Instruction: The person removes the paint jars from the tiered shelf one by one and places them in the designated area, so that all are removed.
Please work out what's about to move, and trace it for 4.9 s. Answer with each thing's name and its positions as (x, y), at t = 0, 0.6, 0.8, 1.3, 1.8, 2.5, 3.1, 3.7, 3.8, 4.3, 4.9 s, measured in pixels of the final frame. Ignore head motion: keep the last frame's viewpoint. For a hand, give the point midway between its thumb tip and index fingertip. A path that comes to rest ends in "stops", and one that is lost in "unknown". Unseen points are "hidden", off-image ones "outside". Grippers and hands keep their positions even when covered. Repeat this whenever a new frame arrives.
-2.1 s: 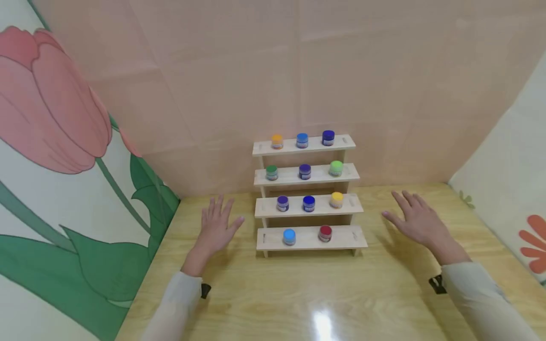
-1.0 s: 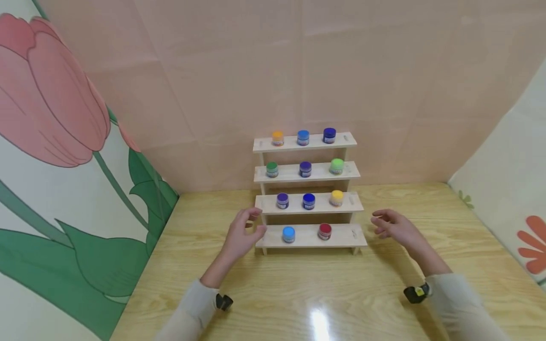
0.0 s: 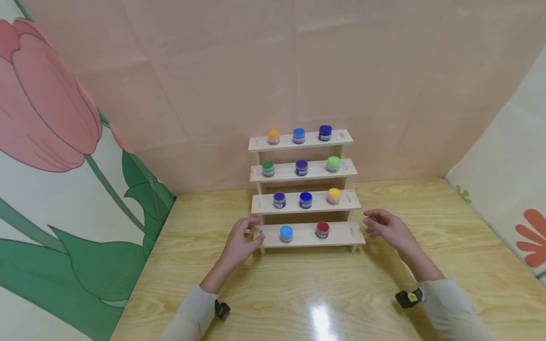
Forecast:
red paint jar: (322, 229) (322, 229) (322, 229) (322, 229) (322, 229) (322, 229) (322, 229) (322, 230) (323, 230) (328, 229) (346, 228)
right hand: (374, 216) (371, 217) (368, 218) (363, 219) (356, 221) (343, 225) (335, 228) (331, 230) (330, 230) (336, 229) (354, 229)

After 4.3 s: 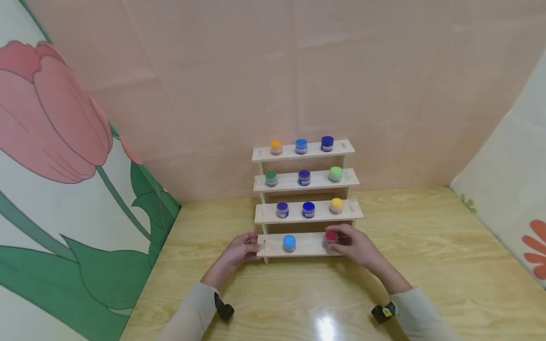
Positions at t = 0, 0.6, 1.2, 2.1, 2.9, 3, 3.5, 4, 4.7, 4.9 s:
red paint jar: (331, 238) (348, 236) (371, 232) (380, 216) stops
right hand: (339, 238) (357, 238) (379, 232) (388, 213) (388, 210) (387, 210) (392, 205) (393, 205) (377, 226) (369, 230)

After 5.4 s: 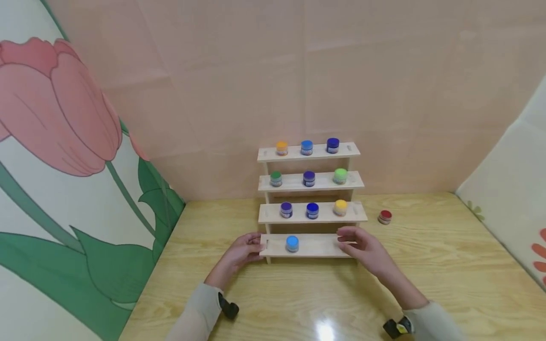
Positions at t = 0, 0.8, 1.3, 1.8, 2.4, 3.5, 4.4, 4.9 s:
light blue paint jar: (293, 243) (293, 243) (293, 243) (293, 243) (292, 243) (317, 244) (362, 241) (383, 238)
right hand: (349, 239) (325, 239) (315, 240) (307, 242) (299, 242) (323, 243) (368, 239) (391, 235)

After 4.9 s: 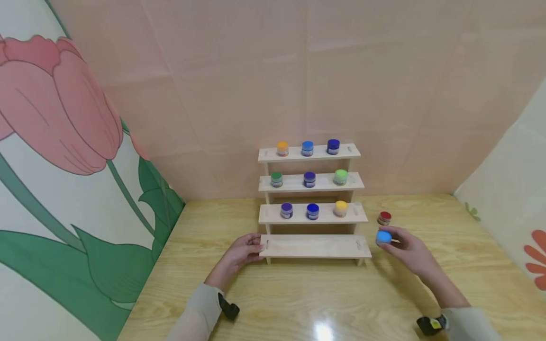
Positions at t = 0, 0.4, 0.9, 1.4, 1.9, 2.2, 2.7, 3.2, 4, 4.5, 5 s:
light blue paint jar: (383, 239) (393, 234) (402, 224) (402, 219) stops
right hand: (391, 236) (401, 231) (409, 221) (408, 215) (408, 214) (406, 214) (410, 210) (410, 200) (380, 203) (364, 203) (353, 204)

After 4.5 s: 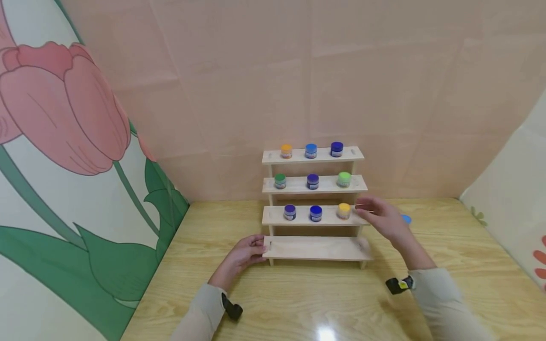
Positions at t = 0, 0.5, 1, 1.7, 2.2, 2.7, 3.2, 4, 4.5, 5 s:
yellow paint jar: (344, 210) (344, 210) (344, 210) (348, 209) (365, 208) (386, 212) (406, 216) (422, 226) (425, 226) (421, 223)
right hand: (367, 205) (357, 206) (351, 207) (354, 207) (372, 205) (393, 209) (414, 213) (429, 222) (432, 221) (428, 217)

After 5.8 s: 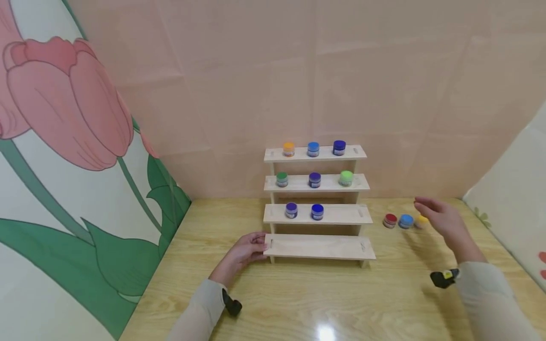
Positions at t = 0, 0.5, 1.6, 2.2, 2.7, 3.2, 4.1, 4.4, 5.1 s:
dark blue paint jar: (317, 211) (317, 211) (317, 211) (317, 211) (317, 211) (317, 212) (320, 210) (328, 211) (353, 220)
right hand: (427, 202) (404, 201) (355, 207) (342, 209) (334, 209) (328, 208) (328, 208) (335, 209) (359, 217)

